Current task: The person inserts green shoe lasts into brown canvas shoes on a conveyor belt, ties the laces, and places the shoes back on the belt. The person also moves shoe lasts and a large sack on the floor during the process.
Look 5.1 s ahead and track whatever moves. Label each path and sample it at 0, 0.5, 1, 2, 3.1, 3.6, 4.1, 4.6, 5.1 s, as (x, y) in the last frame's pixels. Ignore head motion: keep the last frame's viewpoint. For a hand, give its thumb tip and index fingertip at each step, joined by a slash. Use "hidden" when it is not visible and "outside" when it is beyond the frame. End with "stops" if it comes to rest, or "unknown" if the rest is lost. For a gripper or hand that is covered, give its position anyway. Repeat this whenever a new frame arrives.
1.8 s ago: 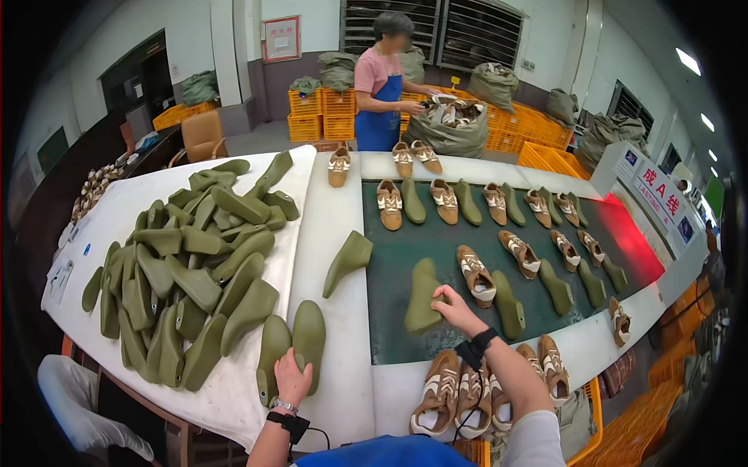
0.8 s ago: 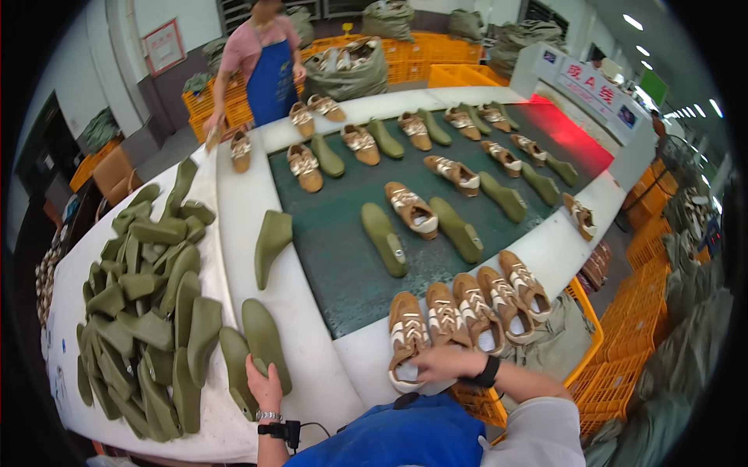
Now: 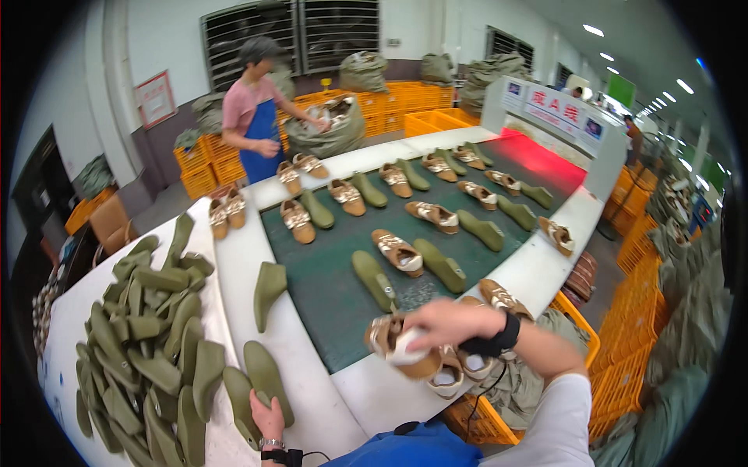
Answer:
green shoe last: (269, 292) (269, 292) (269, 290) (295, 377) (335, 380) (343, 375) stops
green shoe last: (268, 381) (265, 378) (263, 373) (265, 381) (312, 402) (314, 385) stops
green shoe last: (242, 405) (242, 405) (242, 405) (242, 405) (246, 403) (280, 389) stops
brown sneaker with white stripes: (401, 344) (327, 256) (346, 255) stops
left hand: (274, 400)/(251, 390) (277, 408)/(254, 398) (277, 407)/(255, 401) (279, 399)/(257, 388) (252, 416)/(233, 403) (300, 406)/(289, 394) (310, 403)/(307, 399) stops
right hand: (410, 351)/(405, 335) (335, 271)/(336, 263) (264, 307)/(247, 301) (281, 387)/(284, 369) (314, 426)/(309, 405) (309, 420)/(309, 403) (316, 408)/(313, 402) stops

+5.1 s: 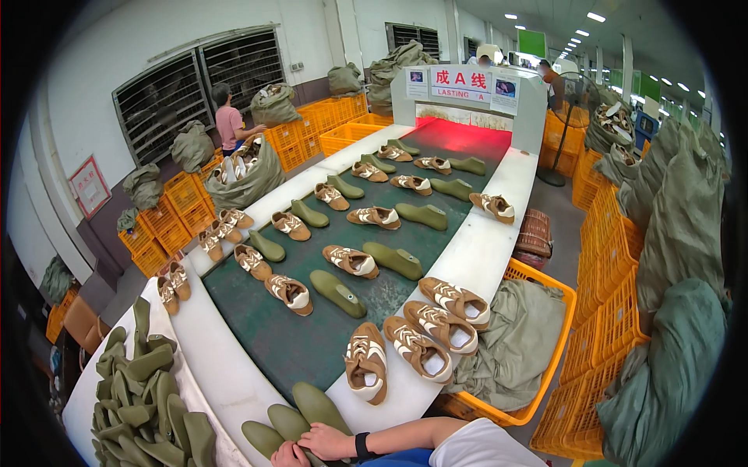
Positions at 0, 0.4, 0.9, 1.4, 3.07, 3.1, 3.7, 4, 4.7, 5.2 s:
green shoe last: (320, 410) (320, 410) (320, 410) (320, 410) (320, 410) (320, 410) (320, 410) (320, 411) (326, 391) (297, 343)
left hand: (297, 446)/(295, 444) (298, 446)/(296, 444) (299, 445)/(297, 443) (299, 445)/(297, 443) (308, 448)/(296, 441) stops
right hand: (309, 448)/(305, 444) (310, 448)/(304, 444) (314, 446)/(305, 442) (314, 446)/(306, 442) (308, 448)/(306, 446) (309, 448)/(308, 447) (314, 446)/(309, 442) (328, 448)/(308, 434) (327, 374)/(325, 372) (310, 355)/(304, 354)

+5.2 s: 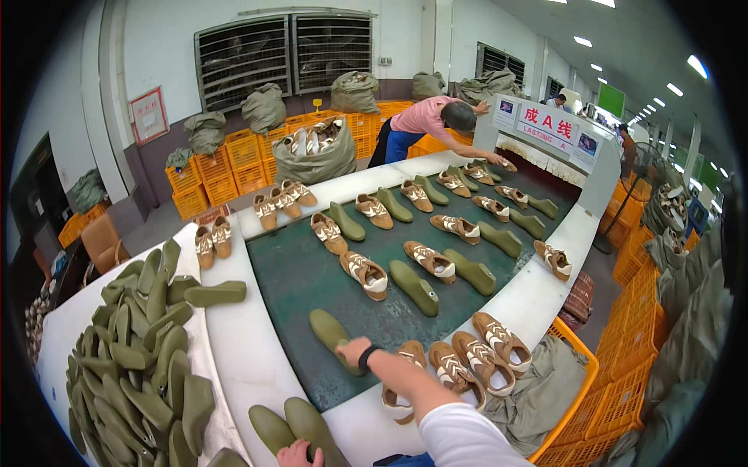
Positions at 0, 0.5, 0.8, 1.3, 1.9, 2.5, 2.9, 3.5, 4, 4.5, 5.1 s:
green shoe last: (313, 432) (313, 432) (313, 432) (313, 432) (313, 432) (304, 438) (304, 445) hidden hidden hidden hidden
green shoe last: (273, 431) (273, 431) (273, 431) (273, 431) (273, 431) (271, 435) (278, 439) (282, 447) hidden hidden hidden
brown sneaker with white stripes: (404, 376) (404, 376) (404, 376) (405, 385) (320, 361) (344, 288) stops
left hand: (319, 450)/(308, 444) (322, 452)/(309, 445) (320, 450)/(309, 444) (317, 449)/(307, 444) (322, 449)/(310, 444) (320, 448)/(309, 443) (303, 450)/(275, 442) outside outside outside outside
right hand: (345, 355)/(338, 352) (355, 349)/(348, 348) (362, 349)/(354, 345) (403, 422)/(405, 413) (343, 381)/(343, 369) (326, 387)/(317, 380) (299, 456)/(283, 440) (296, 456)/(284, 439) outside outside outside

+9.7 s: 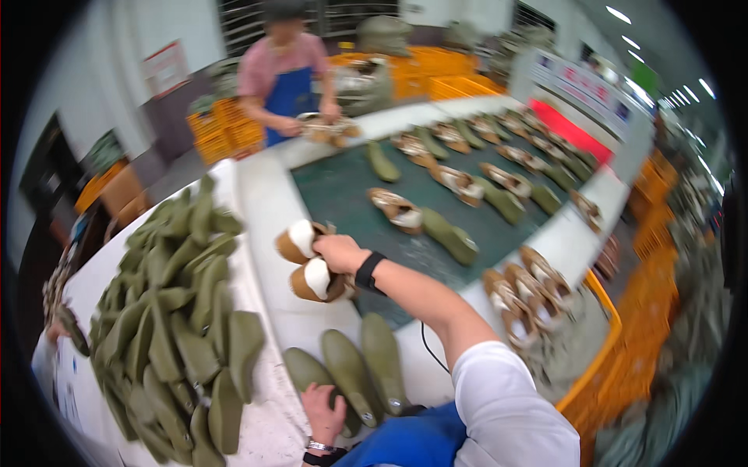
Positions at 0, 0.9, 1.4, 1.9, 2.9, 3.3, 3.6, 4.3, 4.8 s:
brown sneaker with white stripes: (318, 281) (440, 331) (447, 341) (459, 338) (459, 345) (452, 348) (447, 347) (445, 342) (451, 342)
brown sneaker with white stripes: (303, 241) (477, 336) (477, 323) stops
left hand: (341, 398)/(334, 389) (442, 378)/(433, 367) (432, 345)/(425, 343) (448, 362)/(446, 351) (459, 376)/(451, 372) (445, 378)/(437, 376) (441, 375)/(433, 373) (449, 371)/(443, 353) (445, 366)/(450, 345)
right hand: (324, 260)/(320, 257) (491, 365)/(490, 352) (469, 361)/(465, 343) (473, 366)/(464, 350) (479, 377)/(485, 377) (486, 379)/(495, 379) (483, 371)/(488, 376) (463, 375)/(465, 365) (465, 363)/(468, 340)

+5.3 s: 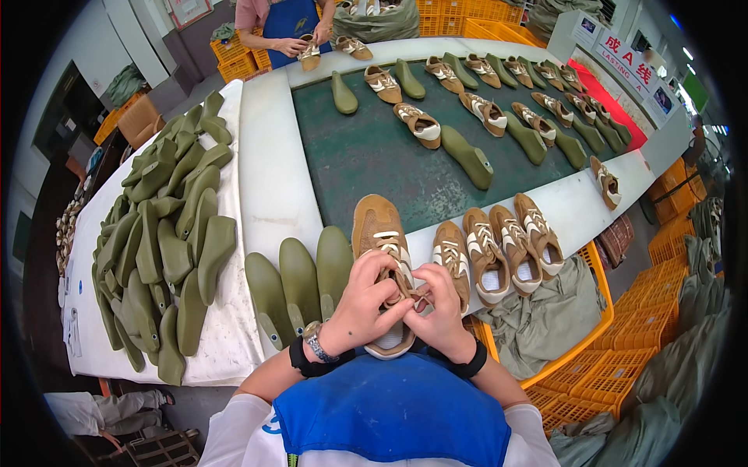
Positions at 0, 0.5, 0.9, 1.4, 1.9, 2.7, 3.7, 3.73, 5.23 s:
green shoe last: (334, 266) (334, 266) (334, 266) (334, 266) (339, 273) (397, 174) (390, 163) stops
brown sneaker with white stripes: (381, 269) (373, 276) (384, 265) (339, 263) (238, 302) (262, 270) (337, 203) (339, 185) (335, 141)
left hand: (407, 304)/(394, 297) (376, 315)/(364, 317) (388, 300)/(381, 270) (338, 290)/(341, 268) (244, 318)/(240, 302) (265, 300)/(260, 282) (303, 298)/(295, 273) (301, 301)/(289, 276) (285, 316)/(269, 300)
right hand: (405, 301)/(414, 272) (408, 293)/(417, 268) (408, 290)/(414, 273) (378, 277)/(376, 252) (332, 320)/(335, 315) (406, 194)/(402, 195) (360, 230)/(351, 211) (364, 206)/(357, 190) (302, 316)/(305, 310)

